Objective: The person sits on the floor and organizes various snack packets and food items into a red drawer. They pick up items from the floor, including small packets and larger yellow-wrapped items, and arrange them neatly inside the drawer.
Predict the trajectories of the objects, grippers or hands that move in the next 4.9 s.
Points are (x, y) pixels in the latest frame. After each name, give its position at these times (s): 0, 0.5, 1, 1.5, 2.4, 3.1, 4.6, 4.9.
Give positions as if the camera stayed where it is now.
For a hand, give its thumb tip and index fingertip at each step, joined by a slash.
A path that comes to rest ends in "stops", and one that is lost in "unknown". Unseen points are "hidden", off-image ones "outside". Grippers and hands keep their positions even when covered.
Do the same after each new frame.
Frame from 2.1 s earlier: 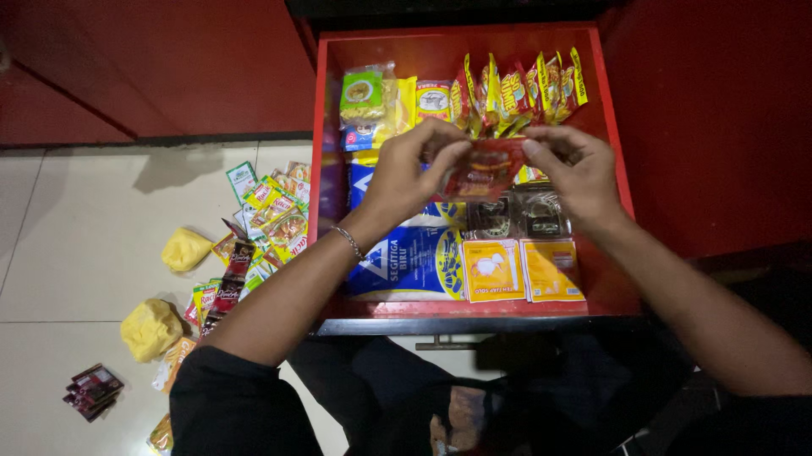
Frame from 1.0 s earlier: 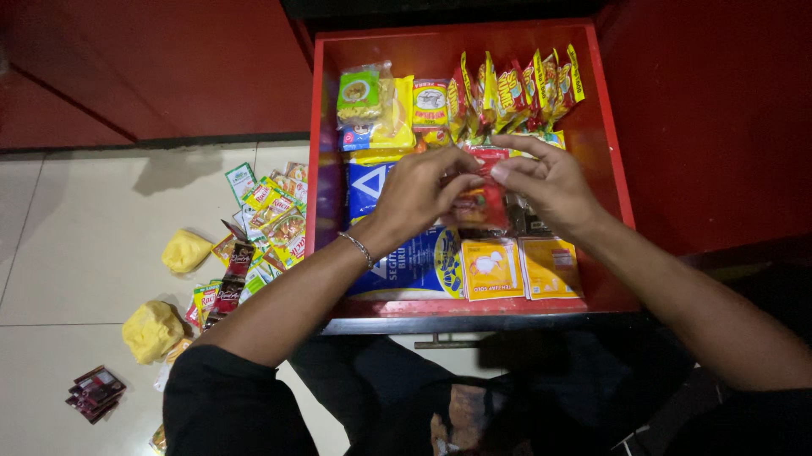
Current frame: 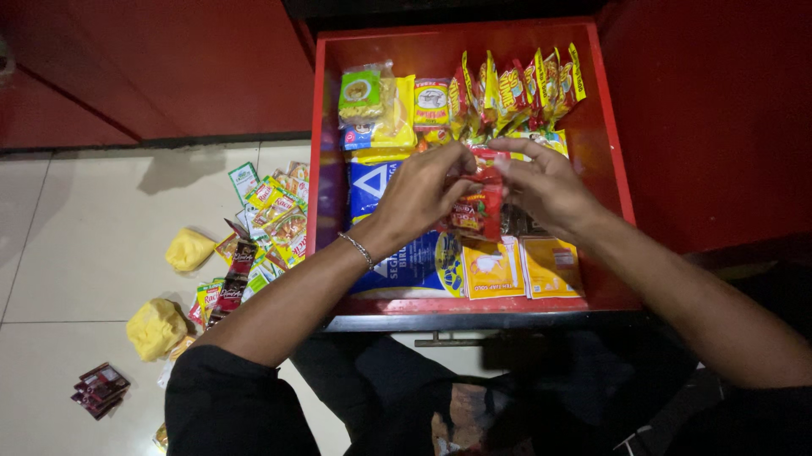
red seasoning packet strip: (473, 212) (473, 205) (477, 199) (473, 203) (484, 188) (485, 193) (481, 207) (486, 206)
left hand: (469, 185)/(465, 168) (474, 178)/(461, 164) (477, 176)/(464, 163) (481, 180)/(468, 167) (470, 179)/(468, 172) (474, 171)/(470, 152) (477, 182)/(486, 171) (478, 186)/(485, 170)
right hand: (502, 162)/(491, 146) (504, 164)/(503, 142) (508, 158)/(512, 135) (498, 174)/(499, 165) (505, 171)/(509, 158) (513, 162)/(512, 157) (509, 168)/(507, 163) (505, 172)/(506, 167)

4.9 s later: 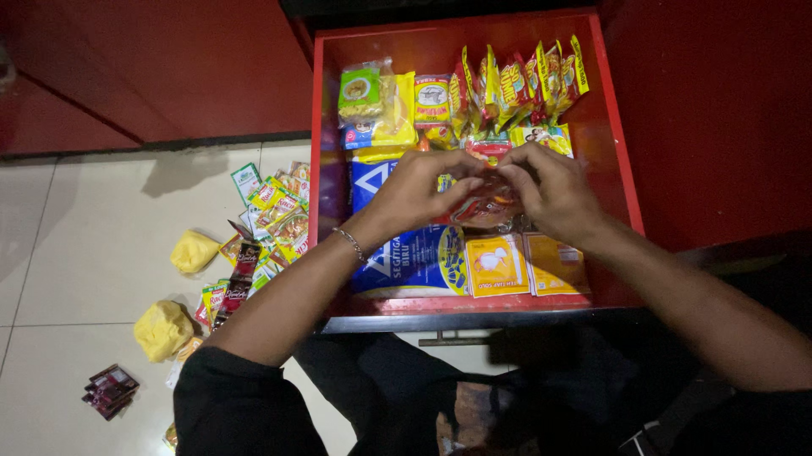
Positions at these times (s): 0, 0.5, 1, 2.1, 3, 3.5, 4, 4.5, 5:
red seasoning packet strip: (486, 203) (480, 209) (479, 213) (481, 209) (481, 205) (482, 210) (487, 214) (494, 172) (511, 165)
left hand: (477, 183)/(484, 167) (473, 177)/(480, 175) (469, 182)/(482, 173) (474, 185)/(473, 177) (483, 187)/(474, 175) (482, 191)/(472, 177) (477, 189)/(468, 180) (461, 181)/(466, 155) (483, 174)/(478, 165)
right hand: (505, 169)/(506, 164) (501, 170)/(501, 165) (500, 171)/(498, 170) (495, 176)/(498, 170) (494, 174)/(497, 170) (496, 170)/(501, 160) (508, 155)/(515, 152) (544, 116)/(547, 121) (554, 121)/(568, 96)

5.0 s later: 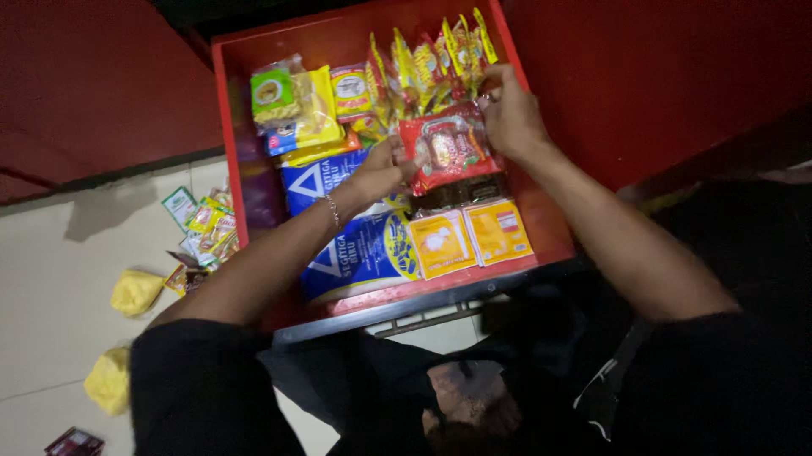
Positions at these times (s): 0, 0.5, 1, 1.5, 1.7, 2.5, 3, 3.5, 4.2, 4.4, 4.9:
red seasoning packet strip: (448, 148) (458, 182) (456, 180) (455, 184) (462, 184) (462, 184) (459, 184) (464, 166) (465, 168) (462, 172) (447, 174)
left hand: (422, 161)/(417, 153) (448, 199)/(438, 182) (455, 202)/(429, 212) (406, 193)/(401, 189) (391, 194)/(390, 189) (392, 185)/(396, 168) (400, 220)/(410, 204) (426, 230)/(422, 215) (430, 208)/(431, 195) (441, 188)/(432, 200) (430, 177)/(418, 188)
right hand: (480, 98)/(489, 72) (475, 135)/(475, 119) (472, 189)/(482, 182) (491, 181)/(494, 187) (475, 196)/(484, 196) (469, 179)/(477, 175) (463, 184)/(460, 169) (456, 213)/(431, 190) (448, 212)/(455, 194) (463, 190)/(464, 179) (474, 143)/(476, 134)

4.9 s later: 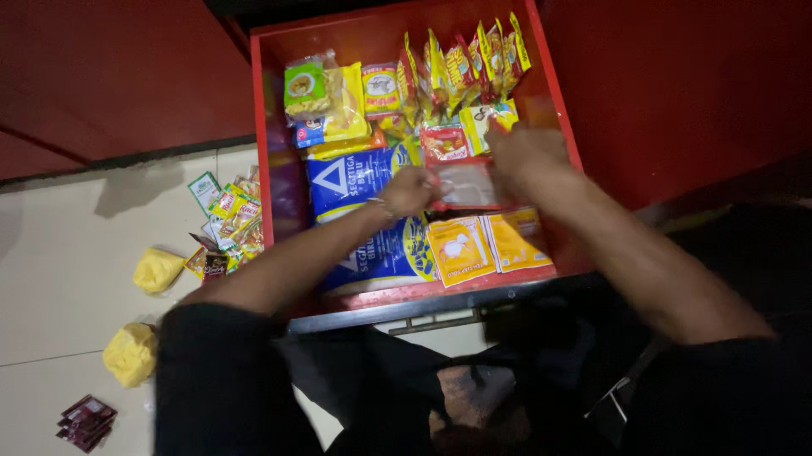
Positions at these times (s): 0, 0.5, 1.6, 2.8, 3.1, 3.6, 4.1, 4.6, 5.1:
red seasoning packet strip: (467, 185) (456, 192) (487, 186) (490, 182) (477, 188) (505, 184) stops
left hand: (449, 186)/(435, 197) (387, 203)/(373, 190) (445, 181)/(444, 184) (458, 232)/(444, 215) (425, 223)/(419, 186) (419, 211)/(400, 153) (414, 196)/(392, 131) (345, 246)/(294, 179) (165, 337)/(79, 304)
right hand: (497, 156)/(499, 147) (508, 176)/(514, 171) (527, 138)/(531, 115) (513, 186)/(507, 164) (467, 199)/(459, 174) (435, 201)/(420, 156) (438, 205)/(424, 152) (370, 228)/(345, 180) (215, 320)/(175, 295)

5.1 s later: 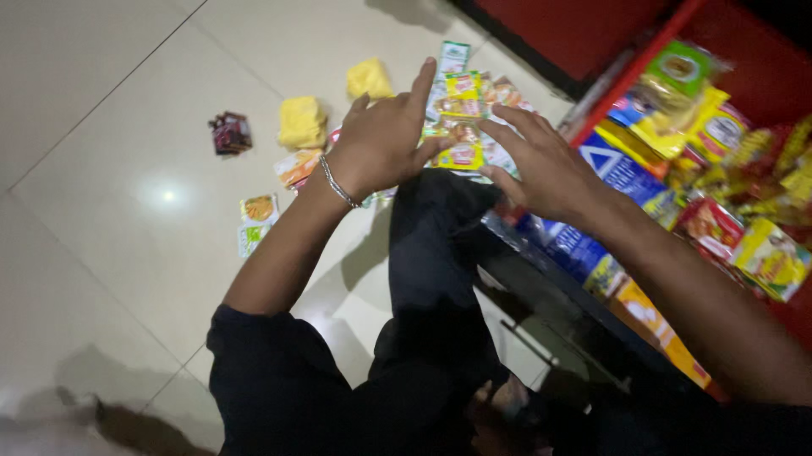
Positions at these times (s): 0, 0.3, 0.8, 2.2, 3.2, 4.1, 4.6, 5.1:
red seasoning packet strip: (715, 281) (715, 281) (715, 281) (715, 281) (715, 281) (715, 281) (708, 281) (731, 270)
dark maroon sachet strip: (648, 153) (648, 153) (346, 121) (382, 65) (718, 129) (775, 170) (774, 159) outside
left hand: (444, 148)/(426, 59) (366, 129)/(329, 68) (355, 138)/(346, 123) (405, 93)/(394, 85) outside (734, 189)/(727, 168) (722, 164)/(732, 146) (794, 111)/(800, 89)
right hand: (487, 173)/(481, 123) (413, 161)/(397, 106) (421, 152)/(416, 100) (449, 96)/(453, 85) outside (732, 248)/(744, 232) (685, 282)/(693, 278) outside

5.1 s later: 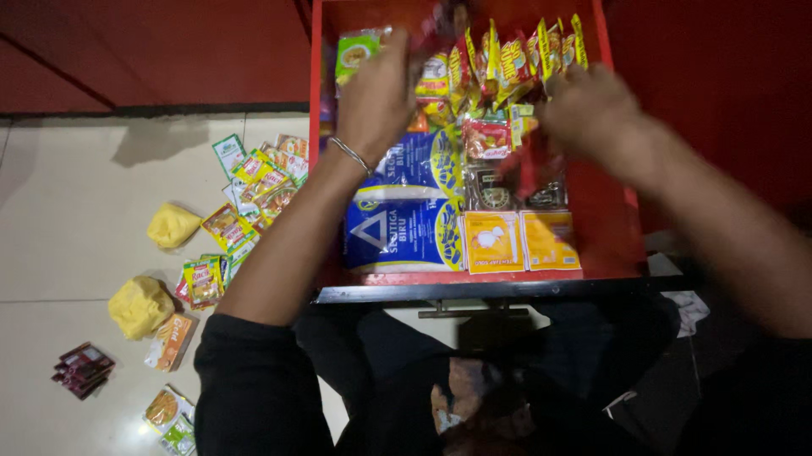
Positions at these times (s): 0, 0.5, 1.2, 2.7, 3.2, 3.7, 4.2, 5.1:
red seasoning packet strip: (533, 162) (424, 152) (414, 170) (423, 217) (391, 233) (379, 249) (371, 245) (380, 220)
dark maroon sachet strip: (435, 30) (406, 14) (411, 30) (439, 32) (459, 28) (432, 20) (445, 21) (470, 32)
left hand: (418, 65)/(407, 52) (401, 39)/(398, 8) (411, 46)/(415, 24) (424, 58)/(425, 11) (422, 66)/(434, 13) (408, 60)/(416, 5) (416, 59)/(424, 0) (433, 69)/(441, 23)
right hand: (553, 139)/(555, 125) (447, 127)/(434, 122) (415, 200)/(389, 185) (397, 156)/(397, 139) (413, 218)/(402, 204) (375, 238)/(370, 188) (358, 232)/(346, 187) (367, 264)/(356, 247)

